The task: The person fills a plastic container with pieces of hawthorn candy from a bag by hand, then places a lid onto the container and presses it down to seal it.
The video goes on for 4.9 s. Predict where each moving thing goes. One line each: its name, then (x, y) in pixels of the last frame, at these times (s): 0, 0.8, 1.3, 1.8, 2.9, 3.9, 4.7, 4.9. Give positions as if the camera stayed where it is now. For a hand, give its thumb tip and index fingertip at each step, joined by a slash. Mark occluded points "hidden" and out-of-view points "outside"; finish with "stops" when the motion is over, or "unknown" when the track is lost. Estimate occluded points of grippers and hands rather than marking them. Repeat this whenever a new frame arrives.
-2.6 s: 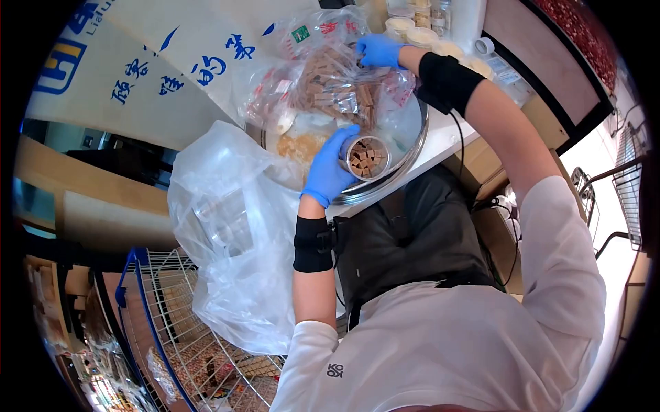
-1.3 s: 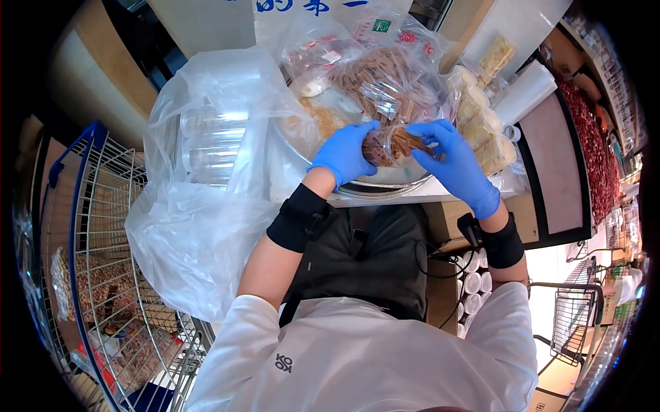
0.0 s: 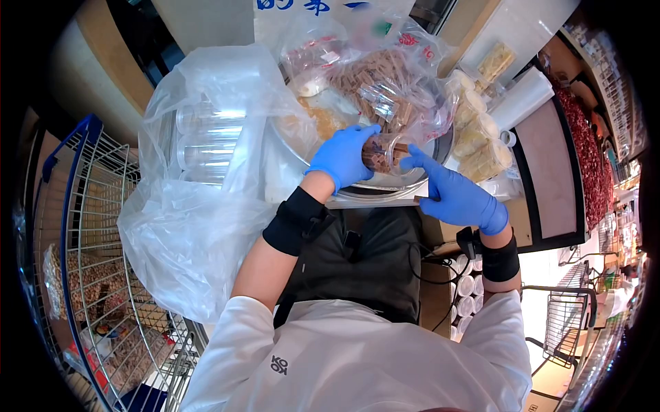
bunch of brown hawthorn candy sticks: (402, 151) hidden hidden hidden hidden hidden (415, 159) hidden
right hand: (424, 200)/(406, 159) (424, 207)/(398, 161) (419, 196)/(387, 151) (413, 188)/(375, 149) (406, 191)/(378, 146) (423, 194)/(396, 151) (415, 165)/(417, 151) (403, 158)/(405, 150)

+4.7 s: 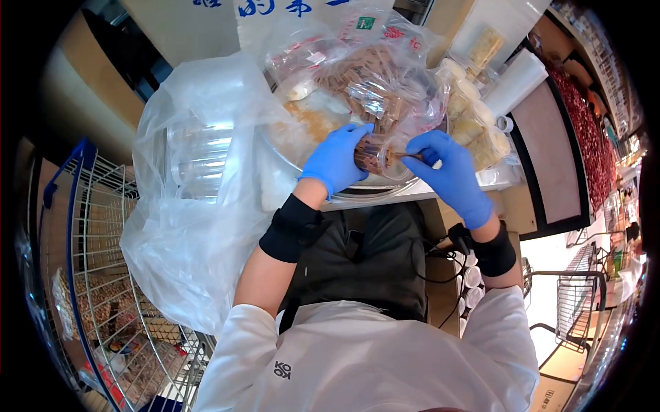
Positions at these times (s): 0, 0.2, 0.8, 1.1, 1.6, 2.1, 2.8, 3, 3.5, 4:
left hand: (365, 167)/(372, 125) (365, 167)/(372, 125) (365, 167)/(371, 124) (371, 171)/(383, 131) stops
right hand: (408, 161)/(409, 147) (395, 155)/(396, 147) (435, 110)/(431, 100) (415, 70)/(411, 64) (385, 86)/(391, 87) (387, 88)/(391, 90) (388, 91)/(391, 90) (386, 83)/(387, 85) (391, 87)/(389, 87) (401, 83)/(404, 79)

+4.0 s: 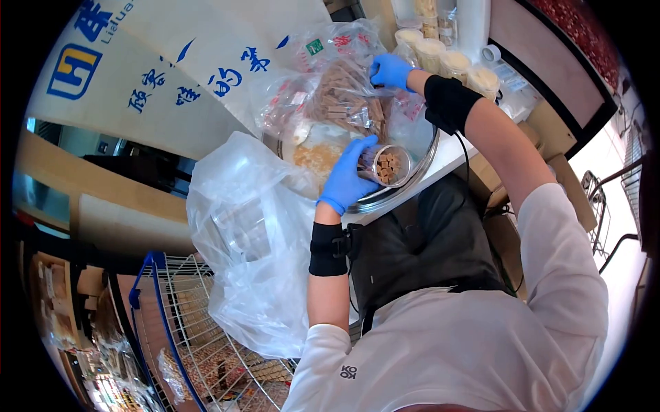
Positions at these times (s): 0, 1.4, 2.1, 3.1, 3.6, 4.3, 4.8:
bunch of brown hawthorn candy sticks: (374, 71) (390, 156) (399, 162) (403, 165) (400, 160) (412, 159) (414, 169)
right hand: (372, 80)/(373, 74) (388, 166)/(381, 146) (399, 171)/(390, 158) (407, 176)/(392, 154) (402, 169)/(392, 150) (412, 165)/(406, 150) (419, 180)/(404, 168)

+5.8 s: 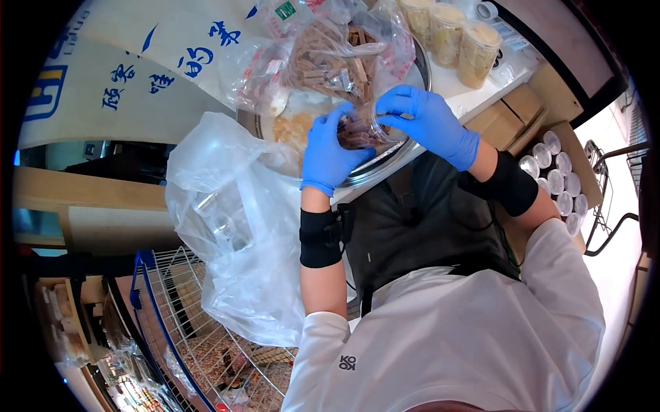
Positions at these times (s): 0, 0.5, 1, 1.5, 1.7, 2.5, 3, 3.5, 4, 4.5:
bunch of brown hawthorn candy sticks: hidden hidden hidden hidden hidden hidden (357, 19) (380, 90) (401, 119) (399, 116)
right hand: (384, 117)/(378, 106) (384, 118)/(374, 106) (406, 130)/(373, 120) (389, 36)/(378, 34) (364, 27)/(349, 25) (356, 37)/(357, 33) (352, 32)/(353, 25) (387, 89)/(382, 77) (406, 121)/(394, 108) (407, 119)/(390, 105)

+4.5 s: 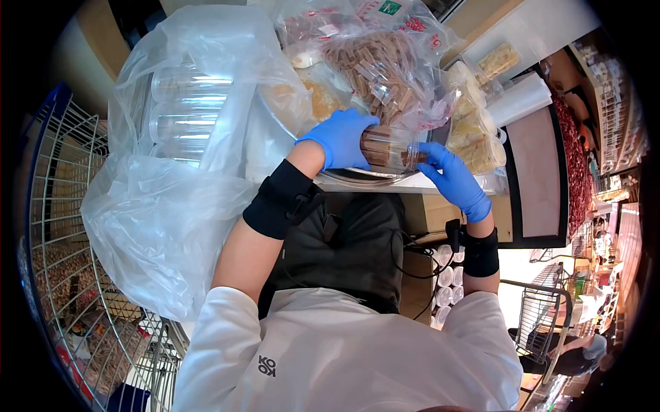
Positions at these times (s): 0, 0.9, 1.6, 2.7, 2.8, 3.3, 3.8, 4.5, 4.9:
right hand: (420, 164)/(415, 144) (428, 144)/(416, 136) (427, 147)/(409, 139) (424, 142)/(409, 137) (422, 141)/(407, 136) (415, 148)/(404, 145) (417, 153)/(408, 148) (422, 158)/(410, 148) (428, 163)/(421, 153)

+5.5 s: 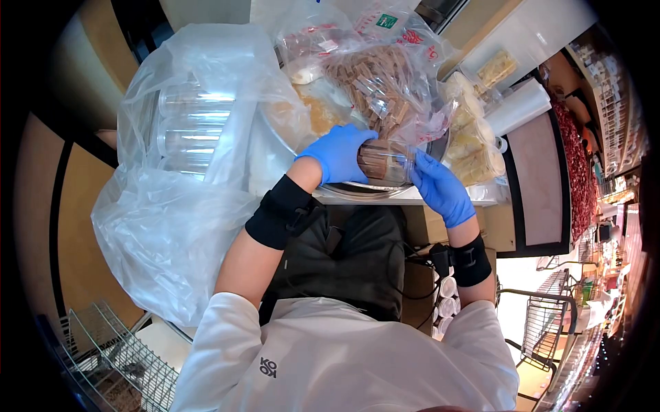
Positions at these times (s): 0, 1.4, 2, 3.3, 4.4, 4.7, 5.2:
clear plastic jar of hawthorn candy: (386, 163) (385, 161) (381, 164) (374, 139) (386, 155) stops
left hand: (365, 173)/(376, 132) (363, 173)/(376, 132) (362, 173)/(376, 132) (378, 162)/(385, 126) (376, 175)/(382, 128) (378, 176)/(382, 131) (374, 182)/(383, 137)
right hand: (422, 155)/(409, 147) (407, 154)/(404, 146) (407, 167)/(405, 150) (361, 165)/(373, 128) (400, 137)/(410, 119) (405, 144)/(412, 117) (402, 161)/(410, 124)

